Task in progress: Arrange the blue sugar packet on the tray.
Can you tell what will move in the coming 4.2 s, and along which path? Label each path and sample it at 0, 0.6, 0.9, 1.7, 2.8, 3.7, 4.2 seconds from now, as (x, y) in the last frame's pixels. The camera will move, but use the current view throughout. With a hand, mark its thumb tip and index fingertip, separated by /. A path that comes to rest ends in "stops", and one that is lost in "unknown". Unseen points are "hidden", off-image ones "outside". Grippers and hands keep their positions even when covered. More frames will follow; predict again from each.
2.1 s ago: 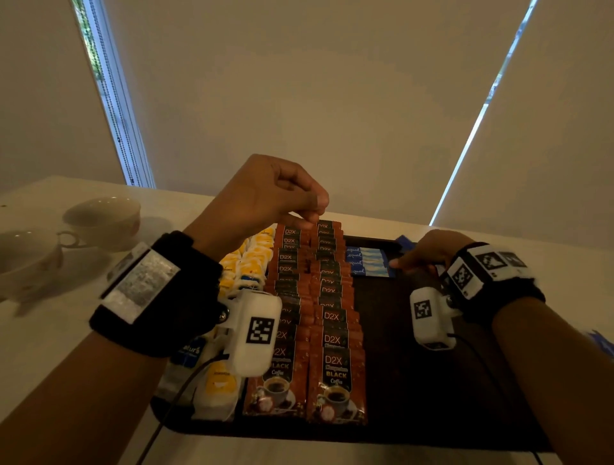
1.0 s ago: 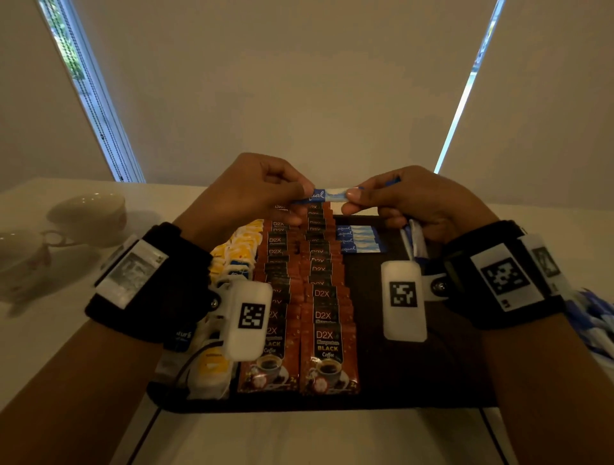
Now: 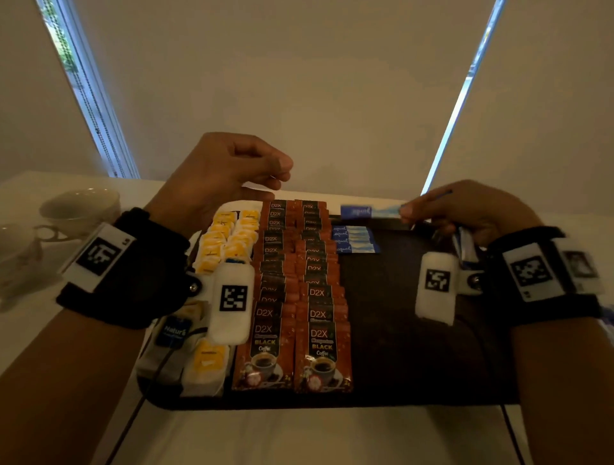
blue sugar packet: (371, 212) (362, 254) (360, 254) hidden (359, 256) stops
blue sugar packet: hidden hidden hidden hidden (325, 189) (316, 199) (329, 196)
small bunch of blue sugar packets: (464, 242) (432, 264) (429, 263) (371, 259) (424, 242) (412, 246) (412, 244)
left hand: (286, 161)/(291, 162) (300, 168)/(299, 165) (303, 172)/(301, 170) (350, 215)/(347, 212) (299, 184)/(299, 190) (338, 209)/(331, 208) (319, 177)/(319, 173)
right hand: (401, 217)/(402, 216) (382, 255)/(388, 261) (383, 255)/(395, 256) (330, 151)/(282, 199) (359, 170)/(352, 187) (335, 190)/(341, 171) (333, 167)/(333, 171)

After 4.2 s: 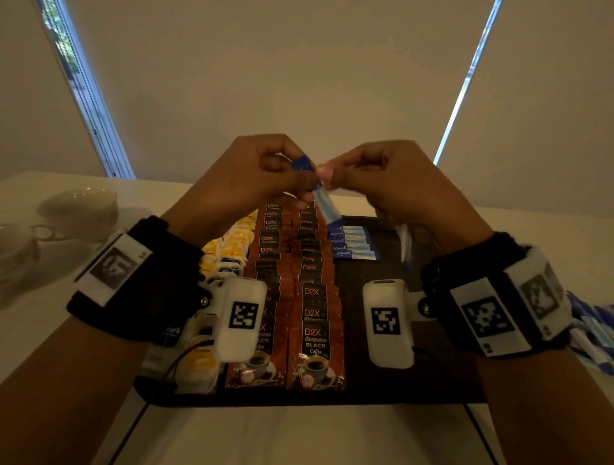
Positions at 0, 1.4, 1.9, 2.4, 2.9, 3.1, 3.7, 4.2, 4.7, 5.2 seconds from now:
blue sugar packet: (320, 196) (371, 262) (358, 261) stops
blue sugar packet: hidden hidden hidden hidden hidden hidden (308, 190) (311, 185) (302, 190) (301, 216)
blue sugar packet: hidden hidden hidden hidden hidden hidden (379, 239) (388, 245) (376, 258) (377, 248)
small bunch of blue sugar packets: (405, 244) (467, 269) (436, 267) (401, 255) (352, 237) (350, 229) hidden hidden hidden hidden
left hand: (313, 177)/(313, 173) (299, 165)/(300, 163) (294, 168)/(296, 164) (295, 173)/(296, 170) (355, 220)/(346, 227) (356, 247)/(355, 225) (310, 191)/(310, 198) (308, 189)/(298, 182) (288, 171)/(293, 163) (312, 204)/(307, 205)
right hand: (326, 167)/(327, 171) (398, 263)/(402, 264) (379, 265)/(389, 262) (377, 262)/(388, 250) (359, 129)/(322, 153) (373, 133)/(334, 156) (330, 151)/(322, 178) (342, 169)/(330, 181) (324, 210)/(318, 207) (313, 185)/(313, 188)

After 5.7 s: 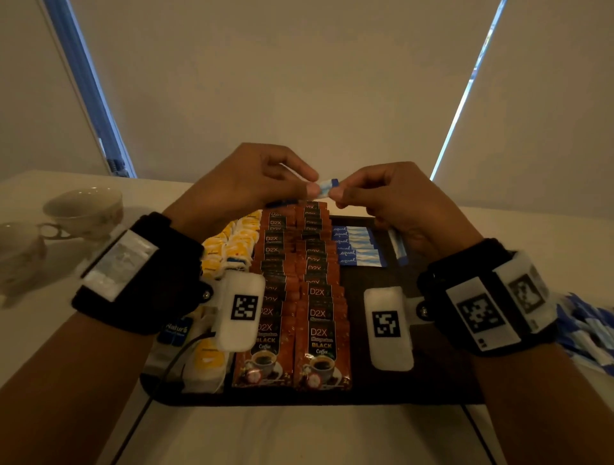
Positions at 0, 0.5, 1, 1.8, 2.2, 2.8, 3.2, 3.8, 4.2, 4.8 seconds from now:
blue sugar packet: (315, 190) (349, 195) (369, 272) (360, 270) (363, 271) (363, 271) (363, 271) (363, 271) (363, 271) hidden
blue sugar packet: (398, 246) (453, 255) (462, 299) (437, 280) (425, 271) (332, 229) (318, 173) (336, 194) (352, 219) (384, 276)
left hand: (319, 187)/(317, 181) (311, 185)/(313, 187) (305, 168)/(304, 174) (302, 175)/(302, 179) (306, 178)/(304, 183) (335, 233)/(326, 241) (324, 180)/(317, 189) (337, 188)/(339, 182) (351, 218)/(352, 218) (307, 179)/(309, 180)
right hand: (331, 187)/(334, 193) (379, 201)/(383, 205) (399, 276)/(399, 283) (384, 275)/(395, 273) (368, 208)/(372, 232) (367, 134)/(318, 153) (319, 209)/(316, 207) (356, 199)/(357, 204) (349, 222)/(353, 222) (416, 280)/(416, 281)

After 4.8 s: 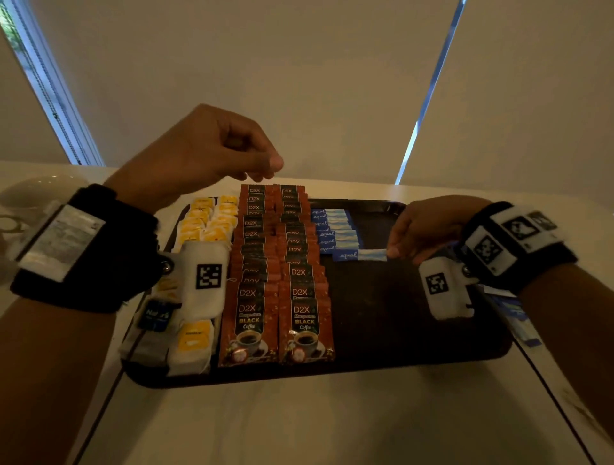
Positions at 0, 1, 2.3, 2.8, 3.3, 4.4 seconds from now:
blue sugar packet: (362, 255) (343, 259) stops
handful of blue sugar packets: hidden hidden hidden hidden (486, 166) (372, 168)
left hand: (282, 158)/(285, 160) (285, 174)/(285, 171) unknown
right hand: (392, 256)/(392, 257) (362, 256)/(377, 251) unknown

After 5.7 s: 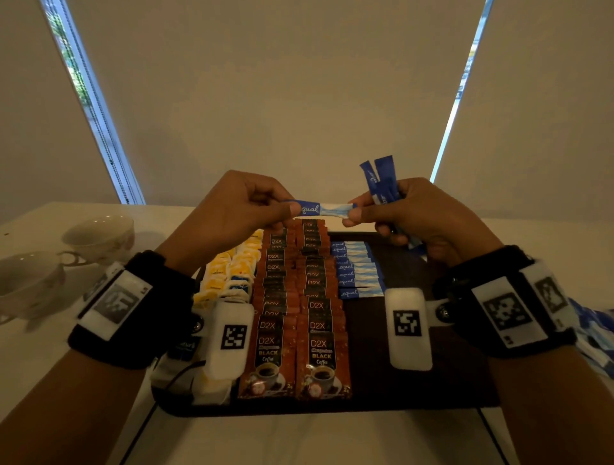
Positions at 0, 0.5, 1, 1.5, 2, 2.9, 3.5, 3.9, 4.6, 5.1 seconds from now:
blue sugar packet: (323, 209) (368, 256) (375, 303) (370, 302) (368, 299) (364, 302) (364, 302) (364, 302) (364, 302) hidden
blue sugar packet: hidden hidden hidden hidden hidden hidden (320, 222) (336, 230) (367, 271) (373, 308)
handful of blue sugar packets: (389, 198) (432, 241) (425, 279) (412, 279) (410, 274) (372, 249) (392, 220) (378, 209) (434, 250) (425, 281)
left hand: (298, 205)/(298, 210) (293, 185)/(294, 186) (296, 188)/(297, 185) (295, 189)/(294, 187) (296, 191)/(295, 189) (320, 213)/(319, 211) (321, 226)/(324, 210) (330, 232)/(333, 229) (288, 196)/(292, 198) (221, 121)/(230, 151)
right hand: (347, 214)/(351, 210) (398, 255)/(410, 264) (403, 303)/(411, 307) (394, 304)/(401, 306) (394, 299)/(398, 299) (338, 272)/(346, 280) (349, 224)/(355, 237) (336, 228)/(345, 232) (396, 270)/(404, 275) (401, 308)/(409, 315)

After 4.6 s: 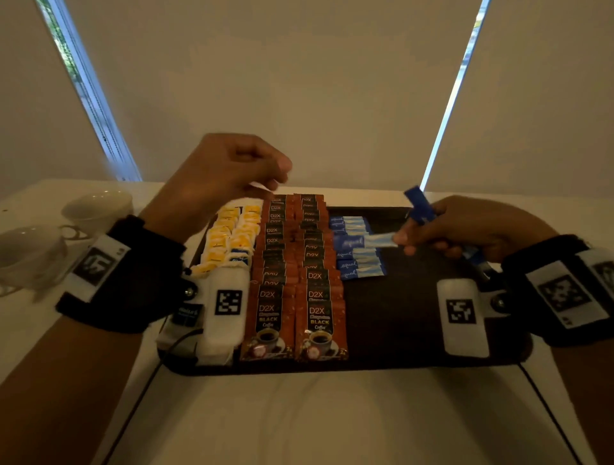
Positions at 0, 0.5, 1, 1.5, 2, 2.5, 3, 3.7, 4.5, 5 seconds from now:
blue sugar packet: (366, 242) (371, 279) (368, 280) (365, 279) (365, 281) (365, 281) (365, 281) (365, 281) hidden hidden
blue sugar packet: hidden hidden hidden hidden (322, 211) (317, 211) (327, 202) (323, 209) (372, 289) (370, 292)
handful of blue sugar packets: (432, 220) (422, 252) (412, 253) (408, 250) (391, 258) (387, 212) (390, 206) (385, 184) (433, 271) (430, 271)
left hand: (287, 165)/(291, 167) (217, 82)/(228, 115) (207, 87)/(220, 112) (217, 94)/(227, 117) (329, 207)/(331, 206) (295, 192)/(297, 199) (302, 187)/(303, 191) (311, 207)/(312, 209) (287, 184)/(289, 180) (291, 193)/(293, 188)
right hand: (394, 240)/(402, 244) (398, 279)/(406, 285) (392, 281)/(402, 282) (386, 275)/(400, 277) (310, 261)/(309, 270) (345, 202)/(340, 219) (347, 198)/(342, 206) (339, 206)/(340, 192) (398, 291)/(402, 282) (392, 288)/(404, 285)

